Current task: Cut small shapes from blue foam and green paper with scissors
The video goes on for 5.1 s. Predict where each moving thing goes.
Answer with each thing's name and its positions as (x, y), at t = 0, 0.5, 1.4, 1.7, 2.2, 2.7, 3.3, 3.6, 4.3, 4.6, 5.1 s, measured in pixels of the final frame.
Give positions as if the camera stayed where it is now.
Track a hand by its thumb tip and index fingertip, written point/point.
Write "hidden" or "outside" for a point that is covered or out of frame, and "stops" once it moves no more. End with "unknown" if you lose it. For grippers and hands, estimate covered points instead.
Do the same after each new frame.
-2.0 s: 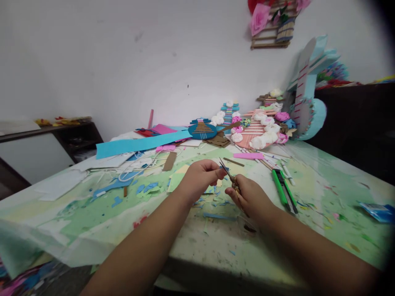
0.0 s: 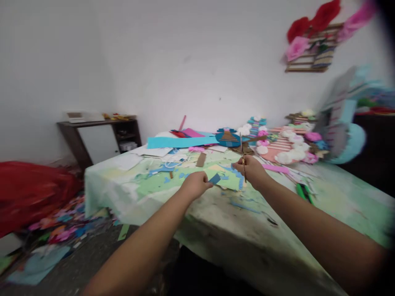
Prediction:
gold-handled scissors: (243, 160) (188, 153) outside outside outside outside outside outside outside outside outside
blue foam scrap strip: (214, 179) (124, 178) (337, 279) (324, 290) outside outside outside outside outside outside outside
left hand: (214, 183)/(208, 184) (128, 184)/(126, 190) (326, 285)/(308, 276) (315, 292)/(299, 285) outside/(285, 291) outside outside outside outside outside outside
right hand: (234, 164)/(239, 165) (179, 154)/(187, 162) outside outside outside outside outside outside outside outside outside

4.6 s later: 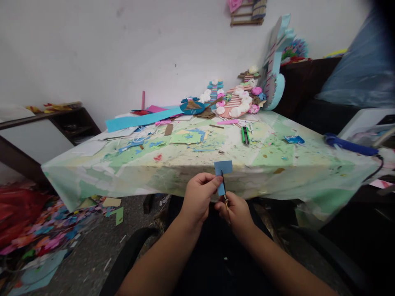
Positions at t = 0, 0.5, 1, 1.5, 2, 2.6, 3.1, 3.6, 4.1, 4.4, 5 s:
gold-handled scissors: (225, 195) (225, 196) (221, 191) (217, 193) (219, 193) (222, 182) (219, 147) (212, 143) (206, 143) (205, 143) (243, 132)
blue foam scrap strip: (222, 171) (223, 172) (216, 165) (208, 170) (214, 170) (222, 162) (219, 125) (208, 127) (202, 130) (199, 137) hidden
left hand: (223, 177)/(219, 182) (222, 178)/(218, 182) (217, 170)/(213, 175) (210, 175)/(206, 181) (215, 174)/(210, 179) (220, 170)/(214, 176) (219, 138)/(213, 140) (211, 135)/(204, 135) (205, 135)/(200, 136) (203, 135)/(198, 137) (207, 148)/(204, 147)
right hand: (214, 203)/(218, 205) (214, 201)/(219, 207) (212, 194)/(217, 201) (207, 195)/(209, 203) (211, 194)/(209, 202) (212, 181)/(211, 185) (212, 144)/(211, 157) (203, 144)/(208, 154) (198, 146)/(204, 155) (196, 147)/(203, 154) (233, 131)/(238, 137)

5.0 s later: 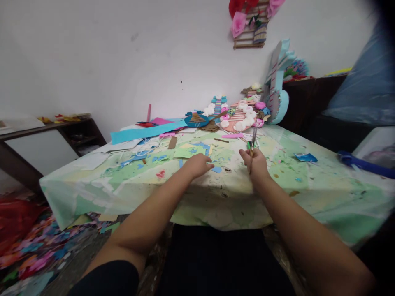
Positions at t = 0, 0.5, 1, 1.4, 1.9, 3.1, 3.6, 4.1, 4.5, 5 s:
gold-handled scissors: (252, 150) (241, 153) (234, 162) (238, 168) stops
small blue foam square: (217, 169) (215, 153) (210, 159) (205, 165) (220, 215) (223, 228) (228, 226) (230, 228) (227, 223) (233, 236)
left hand: (213, 166)/(209, 164) (215, 156)/(211, 157) (193, 149)/(192, 150) (209, 160)/(211, 163) (226, 206)/(225, 207) (225, 232)/(229, 221) (229, 230)/(232, 219) (234, 235)/(231, 230) (231, 227)/(235, 245) (239, 239)/(231, 262)
right hand: (241, 149)/(246, 155) (234, 157)/(239, 161) (239, 158)/(240, 160) (219, 169)/(208, 160) (225, 217)/(217, 212) (230, 223)/(231, 215) (233, 220)/(237, 214) (236, 224)/(238, 217) (233, 219)/(242, 200) (240, 228)/(252, 220)

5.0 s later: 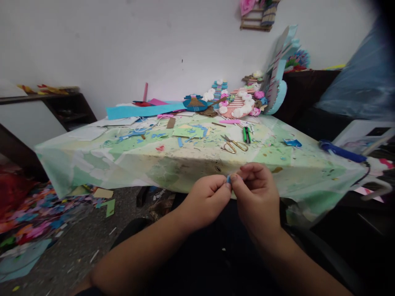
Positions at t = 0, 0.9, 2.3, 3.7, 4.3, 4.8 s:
small blue foam square: (228, 179) (234, 183) (247, 196) (233, 188) (231, 185) (233, 189)
left hand: (232, 183)/(224, 199) (232, 190)/(229, 201) (241, 199)/(235, 214) (232, 191)/(227, 210) (232, 189)/(226, 205) (234, 189)/(235, 185)
right hand: (234, 176)/(244, 169) (238, 185)/(233, 174) (240, 205)/(238, 189) (236, 188)/(240, 197) (235, 184)/(233, 192) (243, 185)/(240, 189)

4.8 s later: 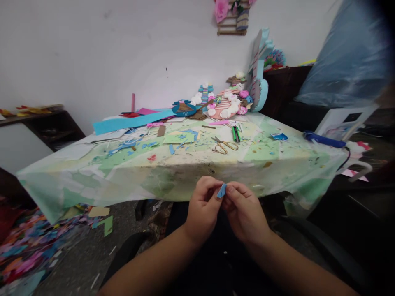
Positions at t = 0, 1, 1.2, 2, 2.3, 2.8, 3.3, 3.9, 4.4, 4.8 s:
gold-handled scissors: (223, 145) (221, 144) (220, 144) (243, 151) (233, 176) (228, 191) (229, 194) (234, 195) (234, 197) (234, 193)
small blue foam square: (222, 192) (194, 164) (193, 162) (209, 170) (210, 170) (216, 176) (217, 179) (224, 188) (216, 175) (214, 176)
left hand: (222, 192)/(223, 188) (195, 161)/(196, 163) (194, 162)/(195, 161) (210, 171)/(208, 170) (210, 171)/(210, 169) (216, 178)/(218, 181) (217, 181)/(218, 184) (223, 185)/(223, 186) (215, 181)/(218, 172) (216, 176)/(218, 181)
right hand: (229, 187)/(227, 191) (221, 150)/(226, 148) (224, 151)/(227, 149) (238, 159)/(235, 159) (225, 184)/(225, 185) (219, 203)/(227, 199) (219, 200)/(231, 204) (226, 203)/(234, 206) (227, 203)/(234, 211) (228, 202)/(236, 206)

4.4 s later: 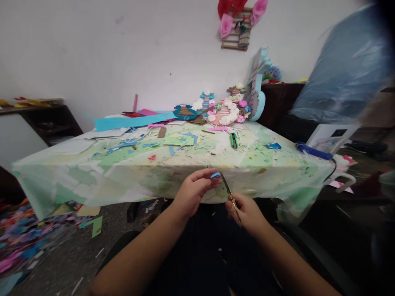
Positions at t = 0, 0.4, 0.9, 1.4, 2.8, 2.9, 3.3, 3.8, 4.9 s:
gold-handled scissors: (231, 197) (231, 194) (229, 197) (231, 197) (256, 180) (257, 180) (256, 181) (256, 181) (242, 182)
small blue foam square: (215, 175) (213, 176) (217, 182) (218, 180) (226, 190) (227, 191) (227, 193) (223, 193) (220, 187)
left hand: (214, 180)/(217, 172) (215, 176)/(216, 181) (219, 185)/(218, 197) (220, 183)/(221, 184) (230, 193)/(227, 191) (230, 193)/(228, 193) (231, 196)/(228, 195) (231, 195)/(227, 194) (222, 188)/(221, 191)
right hand: (224, 202)/(230, 210) (224, 202)/(232, 206) (223, 205)/(231, 209) (224, 202)/(230, 208) (230, 191)/(238, 188) (231, 191)/(239, 188) (231, 193)/(239, 190) (231, 196)/(239, 193) (228, 183)/(234, 188)

